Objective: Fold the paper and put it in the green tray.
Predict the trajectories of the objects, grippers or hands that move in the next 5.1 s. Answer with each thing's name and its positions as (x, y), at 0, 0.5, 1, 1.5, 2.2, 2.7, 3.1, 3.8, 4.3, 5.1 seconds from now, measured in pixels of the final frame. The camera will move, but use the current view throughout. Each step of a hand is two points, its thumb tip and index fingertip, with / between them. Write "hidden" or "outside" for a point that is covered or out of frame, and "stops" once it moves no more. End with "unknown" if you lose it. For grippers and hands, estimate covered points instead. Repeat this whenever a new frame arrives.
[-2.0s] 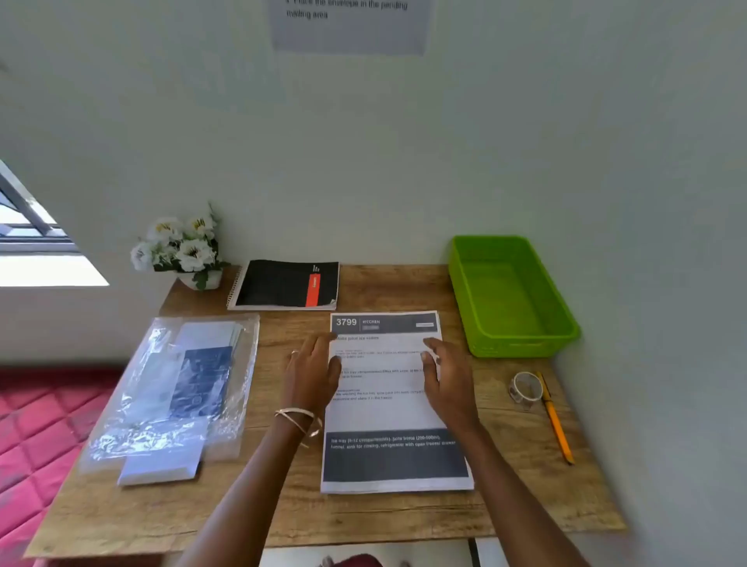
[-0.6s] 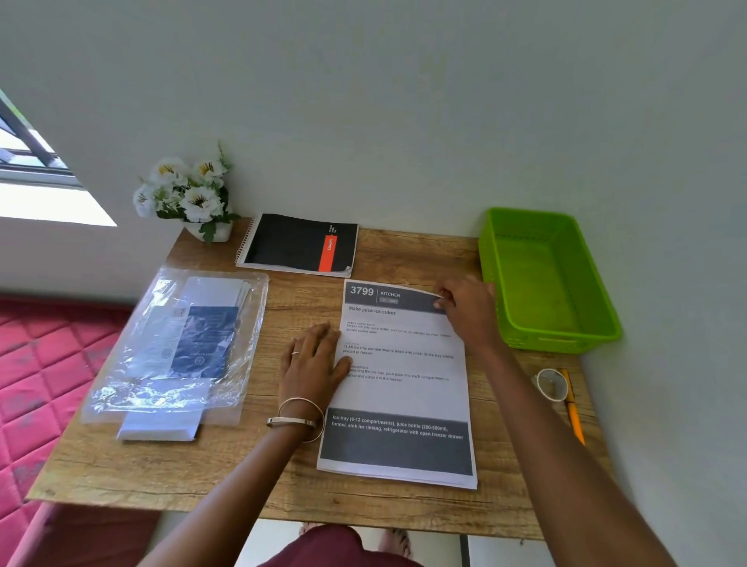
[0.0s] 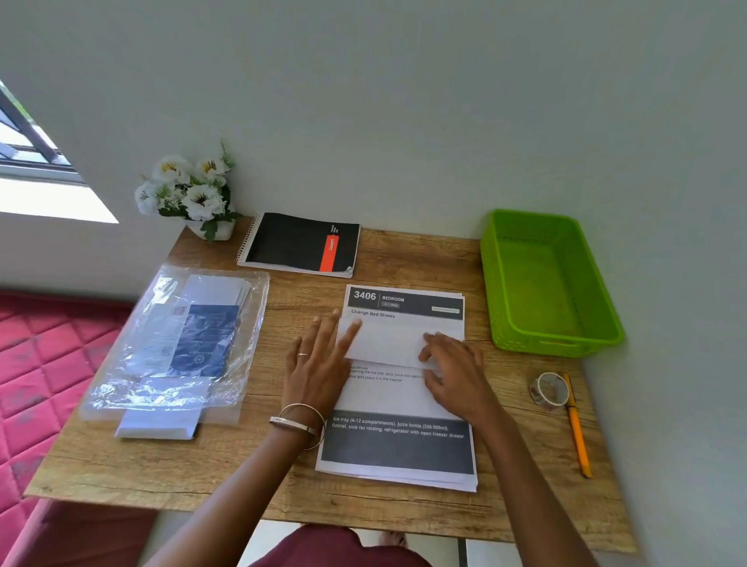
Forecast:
printed paper sheet headed 3799: (398, 392) (389, 396) (398, 396) (396, 396) (396, 397) (399, 379) (398, 373) (401, 374) (402, 374) (387, 342)
left hand: (344, 362)/(350, 321) (346, 365)/(357, 343) (349, 370)/(353, 352) (362, 387)/(357, 350) (360, 387)/(356, 350) (347, 358)/(359, 347) (359, 386)/(351, 338) (357, 391)/(368, 363) (357, 425)/(369, 361) (349, 355)/(338, 312)
right hand: (425, 370)/(421, 356) (381, 350)/(382, 320) (432, 383)/(429, 367) (414, 478)/(406, 424) (442, 481)/(428, 441) (437, 424)/(424, 394) (459, 368)/(454, 353) (440, 414)/(447, 388) (465, 438)/(438, 396) (441, 343)/(433, 321)

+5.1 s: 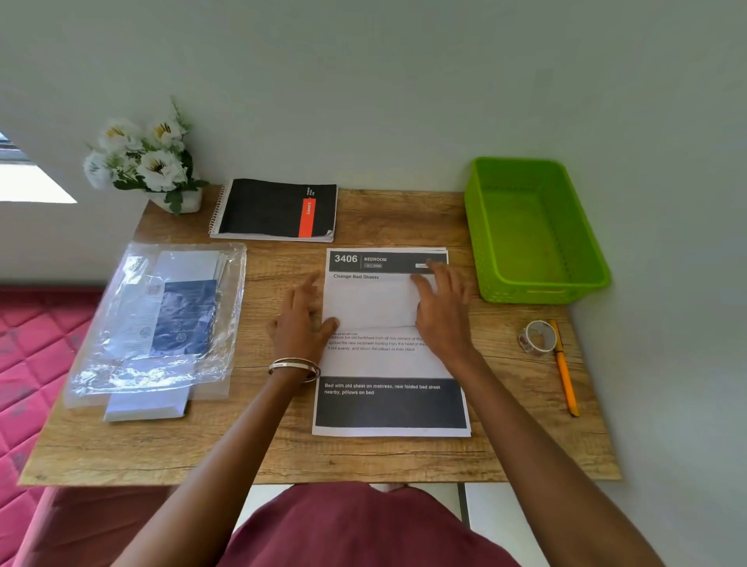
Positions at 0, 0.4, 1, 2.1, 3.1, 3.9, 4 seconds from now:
printed paper sheet headed 3799: (373, 304) (369, 305) (385, 303) (385, 326) (365, 339) stops
white envelope: (160, 366) (160, 366) (160, 366) (160, 366) (160, 366) (145, 372) (139, 373)
left hand: (336, 321)/(321, 278) (333, 320)/(344, 300) (345, 327)/(340, 306) (338, 338)/(329, 308) (153, 412)/(159, 408) (137, 409)/(147, 401) (135, 403)/(138, 403)
right hand: (429, 301)/(419, 279) (390, 315)/(390, 287) (425, 325)/(427, 286) (434, 320)/(452, 308) (240, 360)/(238, 349) (193, 397)/(194, 374) (190, 397)/(191, 372)

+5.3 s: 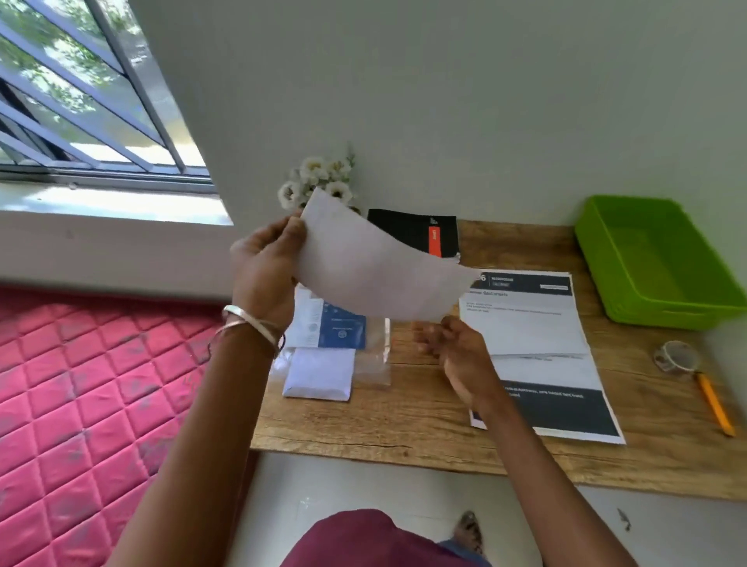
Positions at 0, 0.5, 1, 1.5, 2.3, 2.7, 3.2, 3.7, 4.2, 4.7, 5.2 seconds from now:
white envelope: (379, 267) (539, 274) (579, 281) (537, 323) (491, 320) (513, 325) (506, 323) (499, 329) (492, 324) (501, 327) (478, 322)
left hand: (302, 222)/(307, 217) (484, 267)/(463, 268) (548, 291)/(564, 282) (494, 308)/(517, 297) (507, 358)/(501, 271) (532, 362)/(526, 281) (495, 361)/(499, 280) (459, 370)/(458, 285) (507, 354)/(501, 288) (509, 362)/(515, 284) (512, 346)/(494, 292)
right hand: (422, 328)/(422, 316) (617, 279)/(607, 282) (606, 314)/(586, 299) (597, 313)/(597, 299) (560, 313)/(555, 307) (560, 322)/(559, 303) (570, 314)/(573, 300) (573, 329)/(574, 311) (600, 297)/(614, 291) (557, 316)/(543, 312) (570, 296)/(554, 304)

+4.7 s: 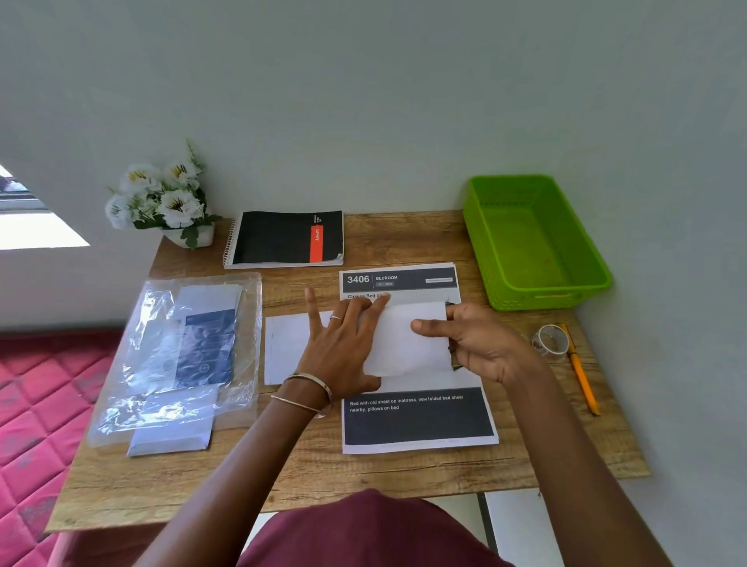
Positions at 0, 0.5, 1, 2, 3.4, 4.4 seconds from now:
printed paper sheet headed 3799: (414, 361) (406, 350) (400, 342) (491, 267) hidden hidden
white envelope: (364, 343) (341, 339) (313, 318) (309, 312) (337, 336) (351, 350)
left hand: (382, 376)/(379, 292) (380, 360)/(362, 302) (339, 352)/(320, 283) (332, 347)/(312, 279) (377, 359)/(359, 282) (386, 302)/(372, 281)
right hand: (411, 329)/(406, 321) (427, 303)/(416, 311) (432, 355)/(436, 304) (548, 276)/(551, 267) (418, 300)/(408, 313) (427, 312)/(444, 298)

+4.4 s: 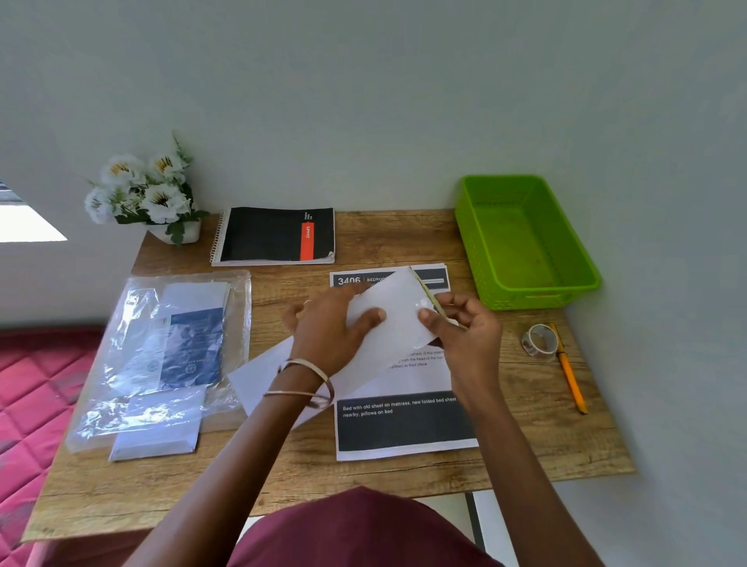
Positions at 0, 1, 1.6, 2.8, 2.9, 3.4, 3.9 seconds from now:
white envelope: (344, 351) (345, 350) (329, 253) (369, 348) (370, 349) (377, 353) (370, 351)
left hand: (379, 302)/(365, 280) (383, 265)/(385, 271) (291, 156)/(294, 156) (320, 344)/(312, 325) (348, 350)/(339, 332) (370, 361)/(370, 330) (467, 359)/(472, 350)
right hand: (420, 312)/(437, 298) (412, 306)/(401, 309) (380, 297)/(370, 305) (435, 335)/(446, 314) (423, 337)/(431, 317) (405, 351)/(405, 337) (579, 362)/(561, 343)

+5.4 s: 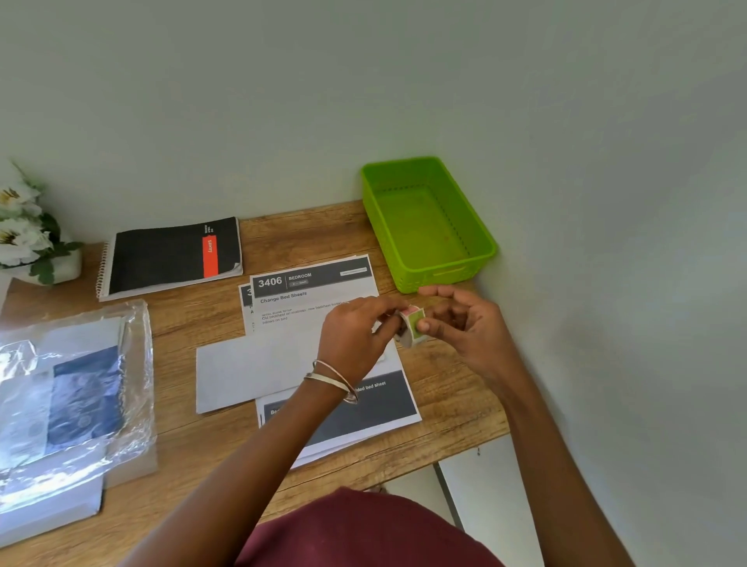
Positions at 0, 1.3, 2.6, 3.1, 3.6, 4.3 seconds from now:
small roll of stickers: (409, 326) (447, 324) stops
small green sticker: (417, 323) (491, 290) (343, 332) (357, 318) stops
left hand: (400, 314)/(406, 302) (444, 302)/(432, 310) (325, 326)/(332, 333) (334, 319)/(331, 311) (338, 320)/(335, 311) (346, 318)/(344, 312)
right hand: (417, 324)/(420, 292) (495, 293)/(498, 285) (355, 312)/(352, 320) (360, 319)/(374, 307) (352, 313)/(375, 290) (360, 311)/(372, 286)

